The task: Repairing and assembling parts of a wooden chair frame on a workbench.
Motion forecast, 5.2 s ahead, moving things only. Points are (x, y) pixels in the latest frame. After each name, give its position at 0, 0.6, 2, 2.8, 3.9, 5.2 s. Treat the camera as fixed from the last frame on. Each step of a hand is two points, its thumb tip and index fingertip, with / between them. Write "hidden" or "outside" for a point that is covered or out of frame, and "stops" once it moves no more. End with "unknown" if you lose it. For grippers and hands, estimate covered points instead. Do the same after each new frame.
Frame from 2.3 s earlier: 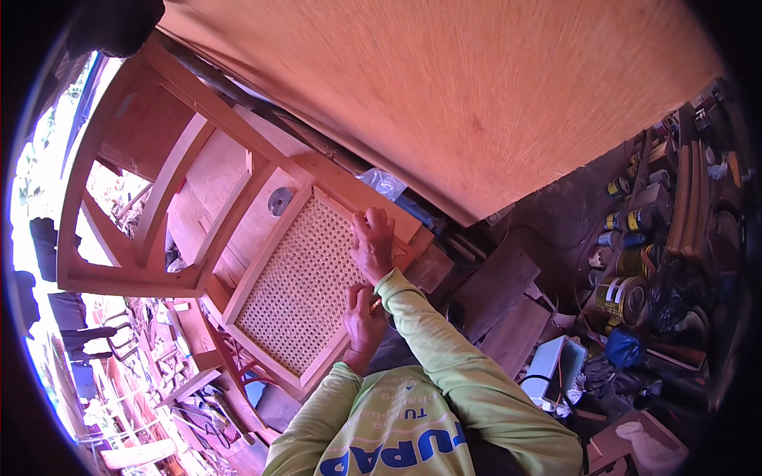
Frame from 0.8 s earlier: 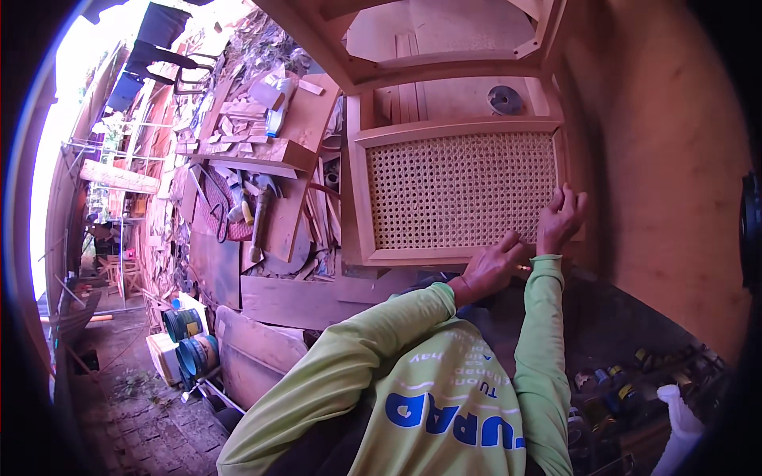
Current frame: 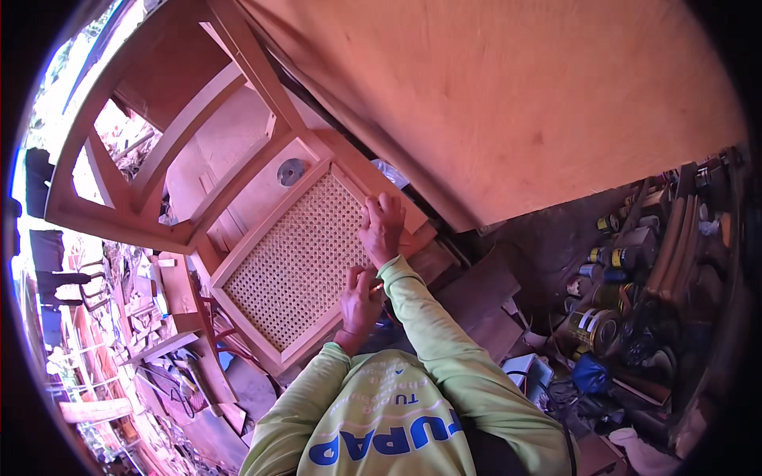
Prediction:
yellow pencil: (375, 287) (369, 290) (356, 288) stops
left hand: (379, 289)/(375, 271) (374, 288)/(370, 275) (366, 279)/(366, 274) stops

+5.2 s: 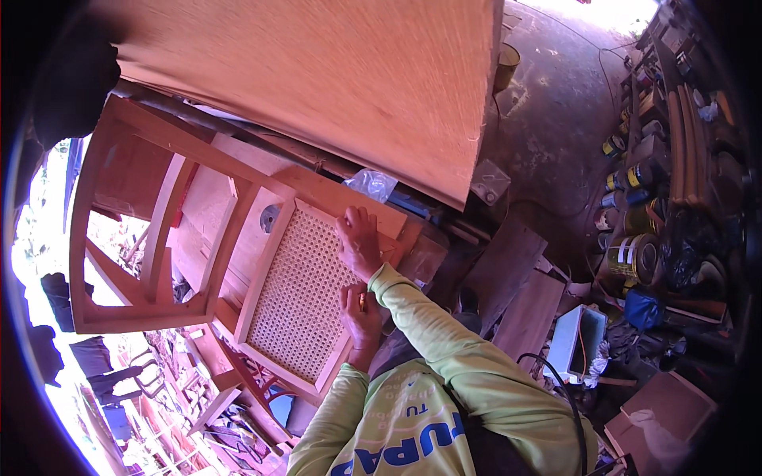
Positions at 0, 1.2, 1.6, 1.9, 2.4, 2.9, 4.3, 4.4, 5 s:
short thin wooden strip: (332, 221) (340, 222) (338, 223) (346, 225) stops
right hand: (342, 235)/(342, 229) (343, 230)/(350, 218) (342, 236)/(353, 222) (359, 233)/(369, 218) (382, 245)/(397, 232) (382, 250)/(390, 231) (386, 243)/(406, 239) (387, 245)/(406, 236) (387, 246)/(398, 241)

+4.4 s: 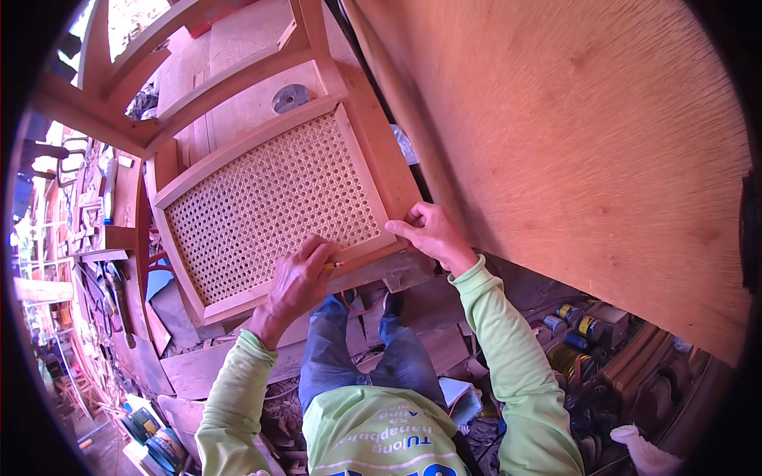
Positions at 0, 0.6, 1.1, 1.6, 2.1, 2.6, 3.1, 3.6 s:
short thin wooden strip: (363, 170) (366, 169) (373, 165) (373, 161) (425, 182) (464, 224) (433, 280) (357, 229)
long thin wooden strip: (268, 288) (268, 288) (268, 288) (273, 286) (288, 240) stops
yellow pencil: (331, 265) (334, 263) (339, 260) (341, 266) (337, 266) (334, 272) (330, 280) (305, 222)
left hand: (330, 265)/(336, 253) (333, 264)/(337, 252) (333, 263)/(339, 254) (336, 268)/(337, 255) (337, 267)/(336, 244) (477, 461)/(481, 416) (335, 302)/(343, 285) (187, 285)/(164, 268)
right hand: (385, 225)/(406, 230) (384, 225)/(394, 227) (390, 221)/(405, 225) (387, 206)/(400, 202) (440, 227)/(450, 226) (467, 260)/(461, 253) (399, 299)/(372, 273) (296, 232)/(290, 240)

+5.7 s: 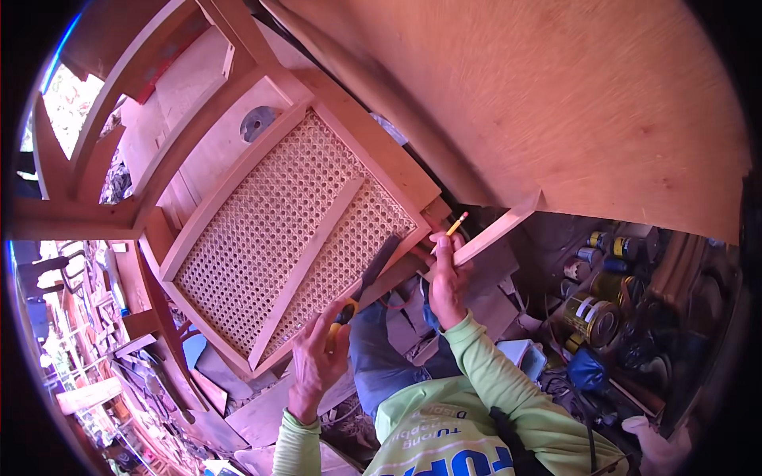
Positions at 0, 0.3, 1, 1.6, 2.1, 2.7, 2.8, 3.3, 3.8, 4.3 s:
chisel with yellow and black handle: (361, 289) (361, 288) (361, 270) (362, 271) (348, 275) (347, 259) (348, 260) (350, 269) (359, 268) (353, 286)
left hand: (341, 328)/(339, 302) (343, 329)/(341, 301) (341, 313)/(342, 280) (344, 305)/(344, 279) (334, 308)/(332, 282) (326, 296)/(326, 266) (328, 295)/(329, 266) (327, 303)/(327, 277) (338, 299)/(338, 277) (327, 317)/(329, 292)
right hand: (443, 239)/(431, 241) (448, 237)/(434, 224) (443, 232)/(432, 234) (437, 229)/(422, 223) (440, 229)/(427, 233) stops

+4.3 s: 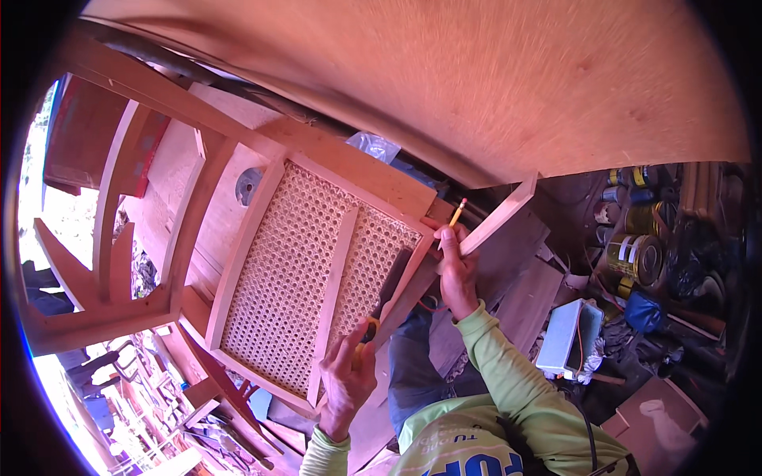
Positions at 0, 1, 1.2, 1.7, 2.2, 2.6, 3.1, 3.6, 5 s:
chisel with yellow and black handle: (377, 309) (374, 296) (372, 291) (368, 290) (369, 287) (365, 293) (372, 291) (362, 292) (375, 287)
left hand: (366, 343)/(360, 320) (367, 331)/(359, 310) (365, 328)/(357, 304) (359, 325)/(353, 300) (353, 320)/(350, 298) (357, 327)/(352, 305) (367, 327)/(360, 302) (354, 328)/(348, 305) (376, 318)/(368, 295)

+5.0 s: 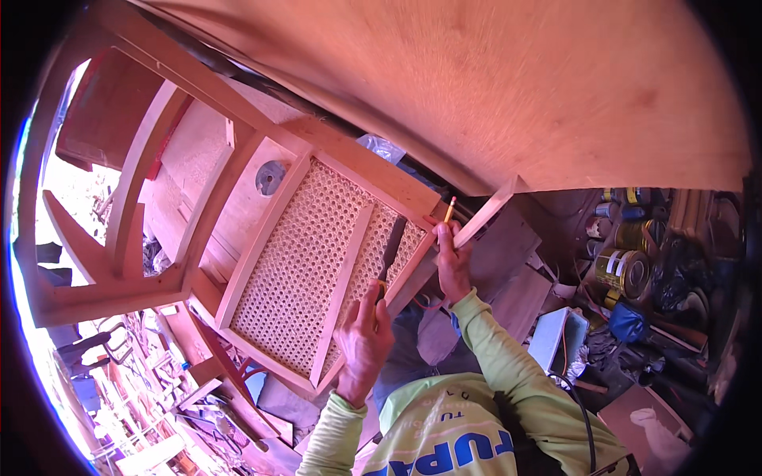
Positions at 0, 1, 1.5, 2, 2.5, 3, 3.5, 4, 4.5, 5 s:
short thin wooden strip: (483, 215) (473, 209) (469, 212) (473, 209) (474, 209) (472, 210) (468, 207) (468, 216) (471, 216) (477, 210)
left hand: (381, 303)/(375, 282) (370, 301)/(363, 279) (380, 301)/(375, 282) (363, 301)/(356, 281) (363, 300)/(358, 280) (366, 295)/(363, 280) (367, 304)/(361, 284) (379, 303)/(370, 283) (378, 301)/(370, 282) (368, 292)/(360, 273)

